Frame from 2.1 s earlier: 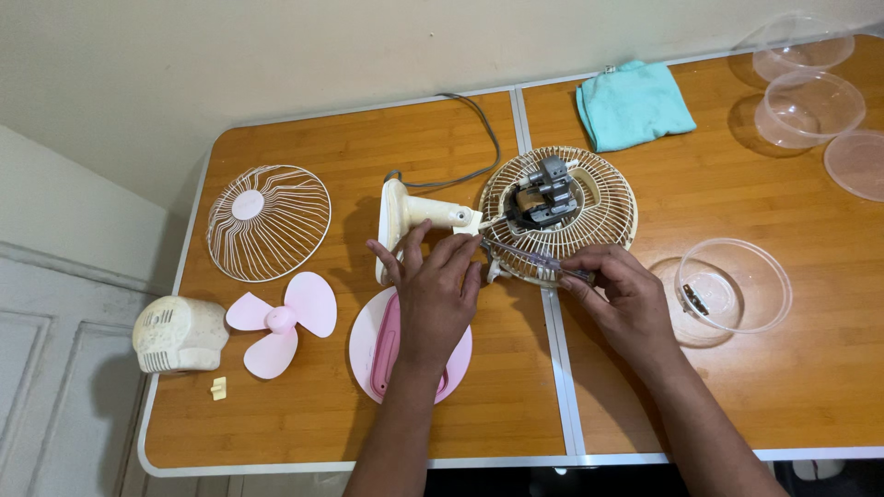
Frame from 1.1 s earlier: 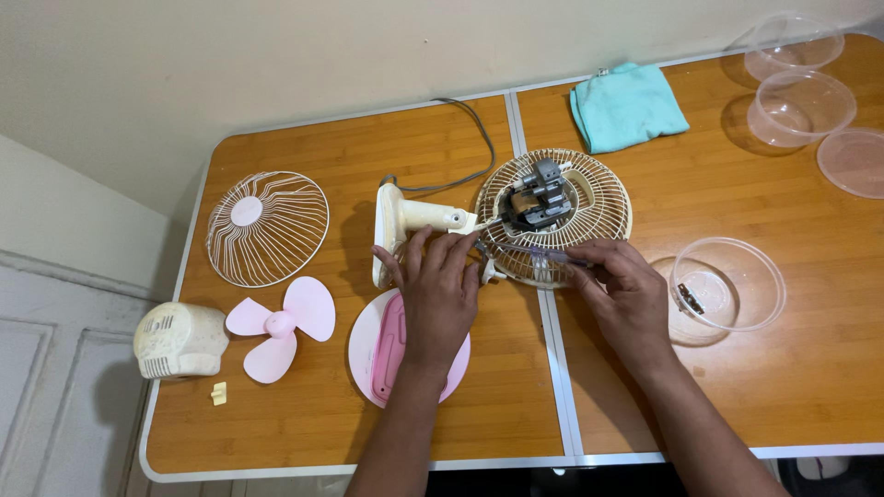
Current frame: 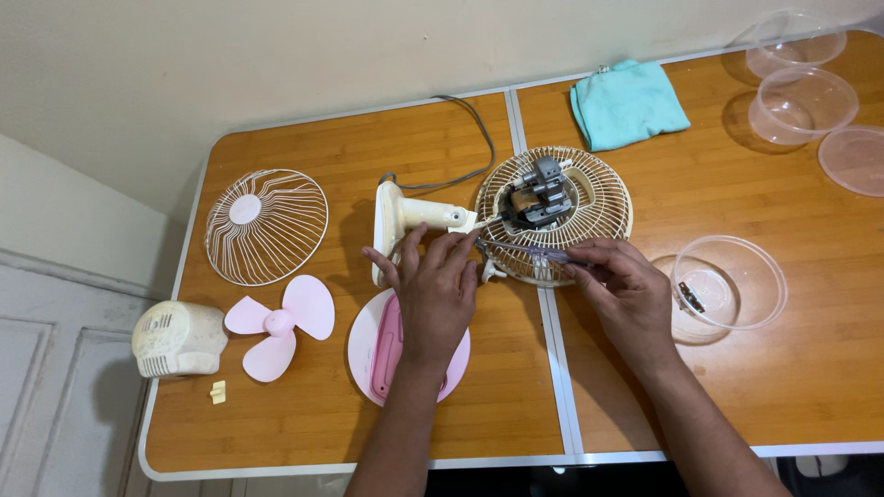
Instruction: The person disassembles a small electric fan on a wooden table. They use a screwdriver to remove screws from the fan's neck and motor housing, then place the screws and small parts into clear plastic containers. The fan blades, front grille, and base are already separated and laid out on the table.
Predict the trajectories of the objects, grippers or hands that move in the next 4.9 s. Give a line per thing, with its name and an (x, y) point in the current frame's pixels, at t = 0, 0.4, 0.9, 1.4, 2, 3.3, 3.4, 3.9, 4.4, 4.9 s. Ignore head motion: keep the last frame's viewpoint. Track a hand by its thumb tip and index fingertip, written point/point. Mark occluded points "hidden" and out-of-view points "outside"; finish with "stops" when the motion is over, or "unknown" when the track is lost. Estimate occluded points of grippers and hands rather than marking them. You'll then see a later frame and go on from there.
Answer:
left hand: (473, 262)/(475, 232) (472, 262)/(475, 231) (472, 263)/(475, 232) (472, 262)/(475, 231) (473, 264)/(475, 232) (472, 265)/(474, 234) (472, 264)/(474, 233) (475, 265)/(478, 236) (504, 275)/(508, 241) (519, 273)/(520, 240)
right hand: (572, 270)/(570, 252) (571, 268)/(569, 251) (571, 268)/(569, 252) (574, 267)/(570, 250) (574, 267)/(570, 249) (580, 260)/(577, 247) (581, 261)/(583, 237) (579, 260)/(577, 248) (577, 268)/(580, 255) (578, 272)/(576, 265)

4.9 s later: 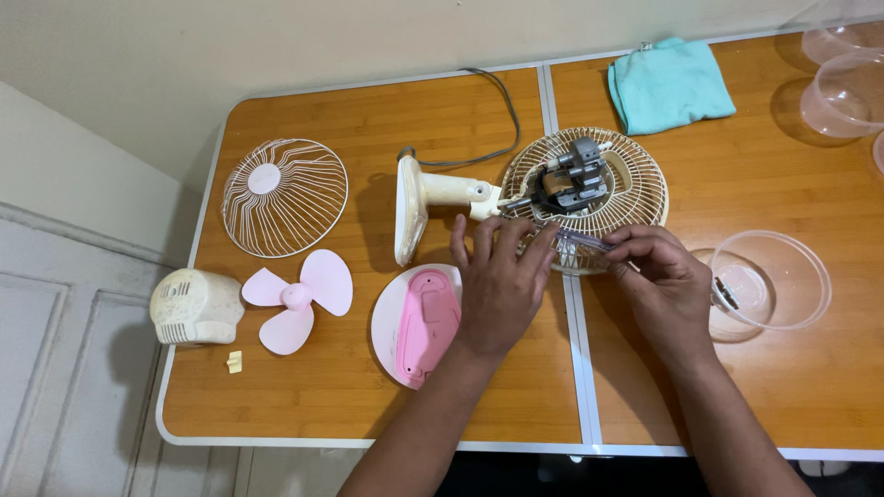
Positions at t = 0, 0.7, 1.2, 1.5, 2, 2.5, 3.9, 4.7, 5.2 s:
left hand: (550, 260)/(555, 226) (510, 245)/(508, 211) (496, 246)/(488, 206) (499, 246)/(490, 211) (499, 247)/(490, 212) (496, 246)/(490, 211) (490, 250)/(489, 210) stops
right hand: (613, 263)/(612, 256) (618, 252)/(625, 239) (611, 253)/(614, 233) (610, 253)/(613, 233) (612, 255)/(612, 234) (611, 254)/(611, 233) (606, 255)/(605, 239) stops

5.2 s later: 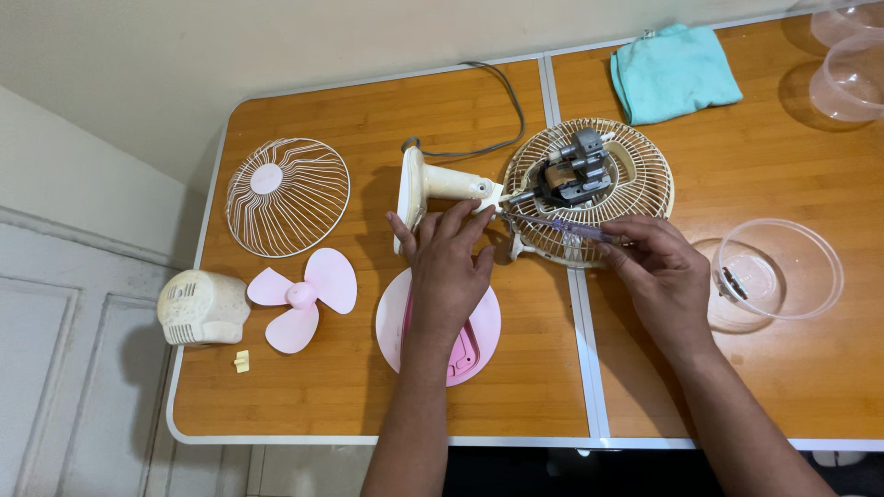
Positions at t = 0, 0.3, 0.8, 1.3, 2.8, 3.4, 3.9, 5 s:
clear-handled screwdriver: (568, 226) (567, 226) (569, 226) (570, 226) (570, 238) (586, 281) (575, 301) (528, 298)
left hand: (492, 251)/(490, 212) (491, 250)/(490, 212) (492, 250)/(490, 213) (492, 248)/(491, 212) (489, 226)/(501, 214) (493, 239)/(503, 217) (492, 240)/(496, 219) (496, 226)/(505, 210)
right hand: (608, 249)/(607, 229) (604, 249)/(604, 225) (606, 248)/(605, 224) (605, 249)/(602, 227) (608, 257)/(610, 240) (632, 294)/(631, 278) (605, 314)/(608, 294) (522, 254)/(530, 235)

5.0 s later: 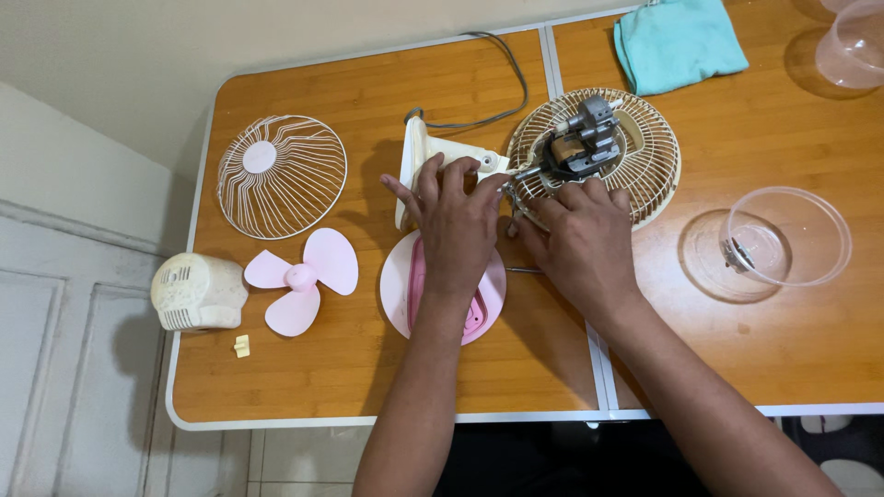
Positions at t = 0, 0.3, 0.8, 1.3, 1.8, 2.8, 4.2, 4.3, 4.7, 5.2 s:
white plastic gear with metal link arm: (514, 226) (511, 230) (509, 233) (503, 235) (502, 235) (503, 235) (520, 215) (528, 217) (604, 225) (820, 264)
left hand: (495, 198)/(504, 181) (494, 194)/(498, 186) (490, 194)/(497, 186) (487, 193)/(497, 186) (489, 196)/(497, 187) (496, 201)/(502, 186) (505, 215)/(505, 207) (510, 215)/(510, 207) (571, 226)/(572, 213) (772, 259)/(784, 242)
right hand: (522, 225)/(530, 205) (514, 204)/(515, 193) (510, 201)/(514, 194) (510, 201)/(512, 192) (509, 200)/(514, 194) (510, 206)/(515, 196) (535, 218)/(540, 200) (547, 218)/(553, 201) (627, 245)/(622, 236) (853, 292)/(856, 278)

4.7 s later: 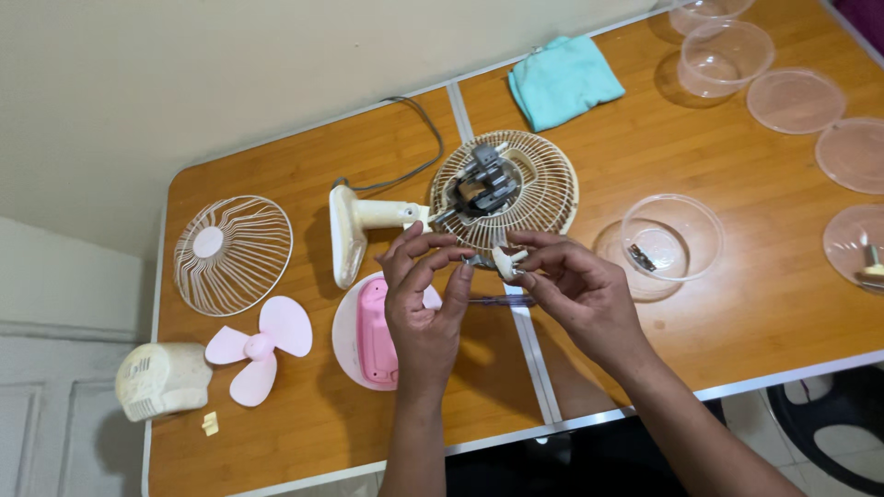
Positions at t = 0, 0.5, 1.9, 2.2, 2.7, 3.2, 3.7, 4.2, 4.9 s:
white plastic gear with metal link arm: (504, 262) (657, 269) (864, 184) (840, 188) (824, 186) (810, 189) (815, 199) (804, 205) (761, 357)
clear round plastic lid: (855, 155) (855, 155) (855, 155) (855, 155) (855, 155) (855, 155) (861, 163) (873, 171) (843, 309)
left hand: (472, 269)/(470, 258) (641, 270)/(644, 254) (856, 136)/(861, 140) (847, 133)/(847, 140) (846, 129)/(850, 132) (817, 142)/(837, 138) (828, 162)/(828, 154) (829, 168)/(836, 157) (802, 320)/(808, 303)
right hand: (527, 276)/(521, 269) (715, 286)/(714, 274) outside outside outside outside outside outside outside

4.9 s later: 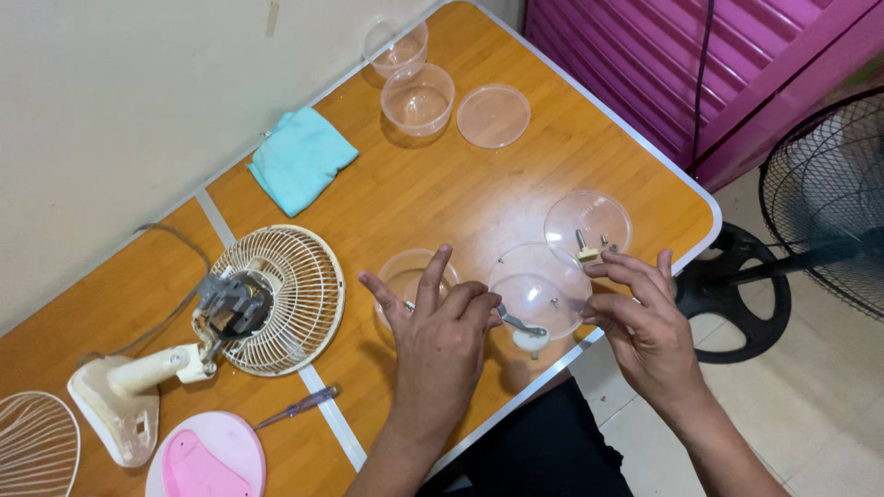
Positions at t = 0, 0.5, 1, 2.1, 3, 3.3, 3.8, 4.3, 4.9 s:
white plastic gear with metal link arm: (529, 335) (519, 369) (491, 371) (491, 371) (491, 371) (491, 371) (478, 331) (475, 314) (472, 313)
clear round plastic lid: (539, 290) (515, 331) (498, 337) (467, 338) (467, 338) (469, 330) (464, 306) stops
clear plastic container with screws: (413, 289) (413, 289) (413, 289) (409, 282) (414, 231) stops
left hand: (497, 320)/(497, 305) (482, 365)/(479, 346) (463, 372)/(465, 352) (407, 329)/(395, 307) (447, 394)/(427, 351) (471, 397)/(442, 349) (465, 351)/(439, 312) (458, 332)/(434, 296) (458, 333)/(440, 310)
right hand: (588, 316)/(584, 312) (565, 347)/(559, 343) (544, 352)/(538, 348) (466, 314)/(443, 281) (504, 358)/(496, 313) (506, 371)/(494, 340) (493, 347)/(488, 323) (491, 343)/(486, 316) (492, 340)/(489, 312)

